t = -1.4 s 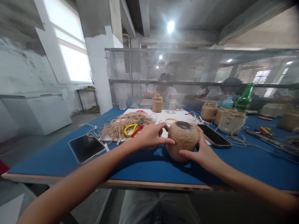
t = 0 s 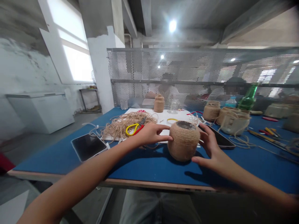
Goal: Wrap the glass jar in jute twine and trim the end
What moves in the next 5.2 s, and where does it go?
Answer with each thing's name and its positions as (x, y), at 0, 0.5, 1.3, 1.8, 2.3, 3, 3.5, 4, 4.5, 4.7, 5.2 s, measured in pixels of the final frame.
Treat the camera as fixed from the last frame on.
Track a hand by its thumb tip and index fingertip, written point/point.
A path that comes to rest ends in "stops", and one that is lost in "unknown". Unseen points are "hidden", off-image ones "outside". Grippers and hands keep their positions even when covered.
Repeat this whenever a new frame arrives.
left hand: (171, 140)/(171, 130) (177, 147)/(167, 135) (170, 137)/(167, 136) (170, 138)/(166, 140) (170, 140)/(168, 142) (169, 137)/(163, 141) (168, 138)/(164, 139) (169, 137)/(166, 139) (169, 137)/(164, 138) (169, 137)/(164, 139) (170, 136)/(168, 135)
right hand: (191, 156)/(200, 124) (180, 152)/(192, 125) (190, 150)/(184, 122) (181, 145)/(194, 118) (182, 145)/(188, 122) (185, 141)/(181, 127) (186, 144)/(181, 127) (185, 142)/(180, 127) (188, 144)/(180, 127) (188, 144)/(181, 127) (184, 142)/(179, 127)

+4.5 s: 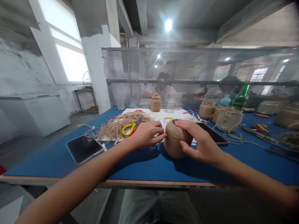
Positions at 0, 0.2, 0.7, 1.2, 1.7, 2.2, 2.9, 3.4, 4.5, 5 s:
jute twine strand: (165, 134) (165, 134) (165, 134) (167, 134) (168, 135) (168, 135) (165, 132) (161, 129) (161, 133) (161, 133)
left hand: (165, 135)/(161, 137) (165, 136)/(161, 138) (166, 135)/(164, 134) (168, 136)/(172, 121) (169, 137)/(171, 122) (169, 137)/(170, 123) (157, 130)/(159, 136) (156, 127)/(150, 131) (157, 129)/(149, 133) (157, 130)/(149, 133)
right hand: (183, 142)/(175, 125) (183, 142)/(176, 125) (179, 140)/(174, 126) (180, 140)/(176, 126) (180, 140)/(177, 127) (175, 137)/(177, 129) (178, 138)/(178, 128) (181, 139)/(181, 129) (178, 138)/(176, 128) (182, 139)/(176, 128)

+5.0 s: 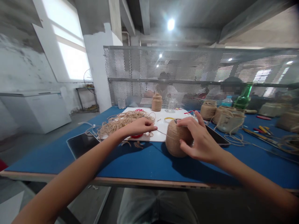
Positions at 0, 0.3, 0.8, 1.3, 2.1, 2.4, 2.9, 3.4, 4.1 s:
left hand: (158, 129)/(149, 133) (158, 128)/(150, 131) (158, 125)/(150, 129) (159, 126)/(151, 130) (163, 129)/(156, 133) stops
right hand: (183, 139)/(177, 128) (185, 140)/(178, 126) (179, 138)/(177, 130) (174, 137)/(175, 121) (184, 140)/(178, 128) (182, 139)/(178, 127) (182, 141)/(178, 124) (178, 138)/(176, 122) (178, 136)/(175, 125)

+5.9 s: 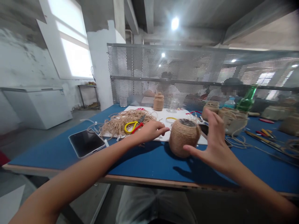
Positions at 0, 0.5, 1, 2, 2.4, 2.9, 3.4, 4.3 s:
jute twine strand: (170, 130) (170, 130) (171, 133) (171, 133) (172, 133) (174, 138) (174, 138) (173, 142)
left hand: (170, 130)/(164, 136) (169, 129)/(163, 134) (172, 134)/(166, 140) (171, 135)/(165, 139) (172, 134)/(166, 140) (176, 140)/(167, 143) (178, 141)/(170, 142) (168, 142)/(163, 143)
right hand: (185, 144)/(204, 112) (183, 148)/(197, 120) (191, 153)/(186, 123) (192, 152)/(185, 125) (194, 151)/(185, 124) (183, 151)/(197, 126) (189, 151)/(194, 123) (190, 144)/(183, 128)

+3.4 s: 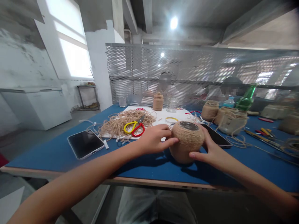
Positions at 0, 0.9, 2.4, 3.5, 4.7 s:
jute twine strand: (174, 138) (173, 142) (175, 137) (181, 147) (175, 138)
left hand: (177, 141)/(170, 142) (168, 143)/(162, 143) (173, 138)/(169, 136) (172, 151)/(166, 148) (175, 140)/(176, 121)
right hand: (189, 151)/(194, 123) (190, 144)/(183, 128) (188, 151)/(198, 122) (190, 151)/(197, 123) (190, 154)/(197, 122)

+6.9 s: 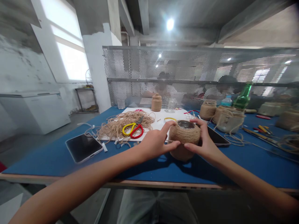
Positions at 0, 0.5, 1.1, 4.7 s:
right hand: (185, 144)/(191, 122) (184, 143)/(192, 122) (184, 142)/(180, 126) (184, 142)/(182, 128)

